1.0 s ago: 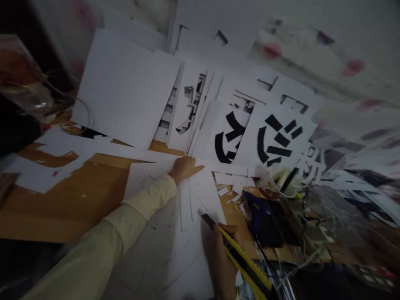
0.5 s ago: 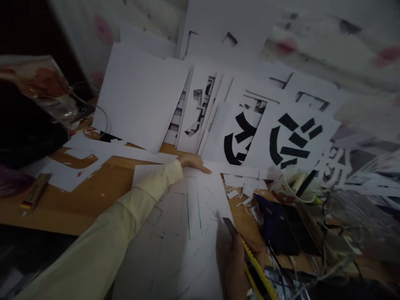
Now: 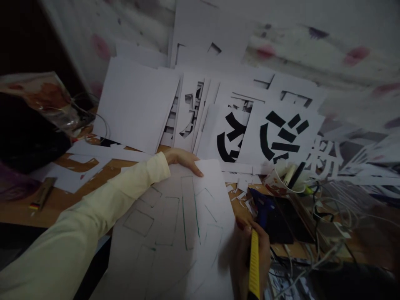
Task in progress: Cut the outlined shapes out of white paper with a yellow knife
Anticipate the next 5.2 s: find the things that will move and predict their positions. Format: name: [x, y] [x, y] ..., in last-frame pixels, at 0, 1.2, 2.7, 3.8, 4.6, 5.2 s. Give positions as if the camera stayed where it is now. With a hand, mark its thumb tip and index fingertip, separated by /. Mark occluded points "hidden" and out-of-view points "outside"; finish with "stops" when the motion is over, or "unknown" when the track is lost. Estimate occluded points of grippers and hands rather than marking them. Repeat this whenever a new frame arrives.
white paper sheet with green outlines: [172, 236] [171, 265] [170, 260] [174, 259] [179, 257] [186, 250]
yellow utility knife: [254, 262] [250, 294] [247, 286] [245, 279] [249, 279] [252, 278]
left hand: [202, 179]/[204, 177] [187, 200]/[204, 184] unknown
right hand: [246, 225]/[245, 220] [247, 246]/[246, 238] [245, 240]/[242, 235] [241, 237]/[239, 232] [242, 243]/[242, 235] [250, 245]/[247, 238]

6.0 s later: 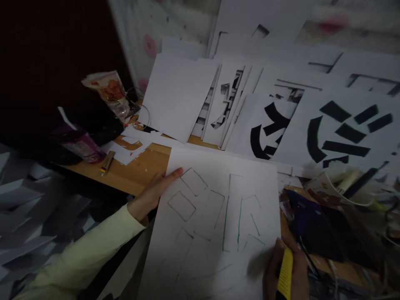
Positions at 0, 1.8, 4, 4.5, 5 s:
white paper sheet with green outlines: [214, 229] [217, 230] [225, 230] [241, 195] [218, 177]
yellow utility knife: [285, 273] [289, 280] hidden hidden [297, 242]
left hand: [186, 170]/[185, 170] [183, 181]/[176, 196] [179, 192]/[173, 204] [191, 160]/[189, 162] [187, 166]/[186, 163]

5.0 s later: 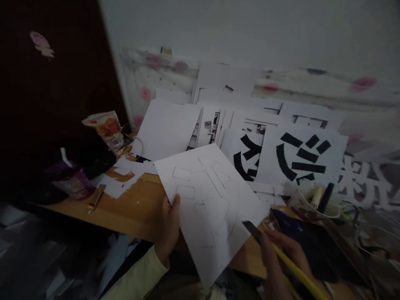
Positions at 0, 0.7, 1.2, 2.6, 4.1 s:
white paper sheet with green outlines: [209, 203] [200, 204] [198, 208] [195, 205] [195, 207]
yellow utility knife: [284, 260] [205, 244] [196, 255] [205, 230] [222, 193]
left hand: [180, 194]/[179, 191] [177, 201]/[173, 220] [176, 202]/[175, 221] [176, 200]/[172, 220] [173, 200]/[171, 219]
right hand: [261, 236]/[265, 236] [187, 214]/[192, 218] [184, 222]/[187, 219] [183, 209]/[185, 216] [194, 195]/[203, 203]

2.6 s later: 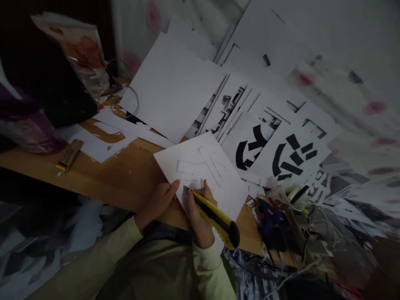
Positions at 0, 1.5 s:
yellow utility knife: [212, 214] [256, 189]
right hand: [189, 190]/[190, 197] [215, 182]/[226, 193]

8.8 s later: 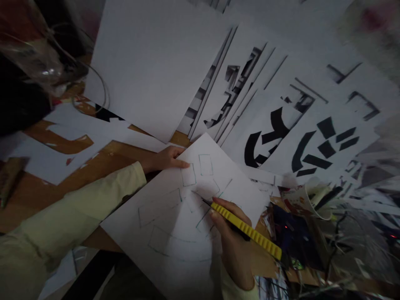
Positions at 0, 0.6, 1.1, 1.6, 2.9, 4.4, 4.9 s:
white paper sheet with green outlines: [186, 217] [188, 214] [190, 216] [192, 218] [217, 229] stops
yellow utility knife: [241, 225] [245, 203] [261, 218] [303, 287] [255, 282] [256, 266] [253, 265]
right hand: [210, 209]/[212, 202] [220, 194]/[229, 188] [249, 201]/[245, 212] [305, 276]/[271, 249] [249, 262]/[246, 248] [245, 244]/[244, 232] [244, 243]/[241, 231]

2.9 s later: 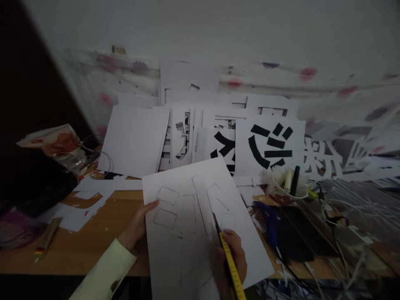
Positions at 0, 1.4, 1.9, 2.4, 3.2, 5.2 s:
white paper sheet with green outlines: [197, 232] [197, 233] [197, 233] [199, 235] [200, 240] hidden
yellow utility knife: [230, 262] [233, 252] [232, 252] [233, 253] [224, 291] [217, 215]
right hand: [219, 245]/[220, 237] [219, 235]/[221, 227] [219, 235]/[220, 228] [219, 236]/[219, 229] [213, 266]/[217, 252] [198, 196]/[201, 200]

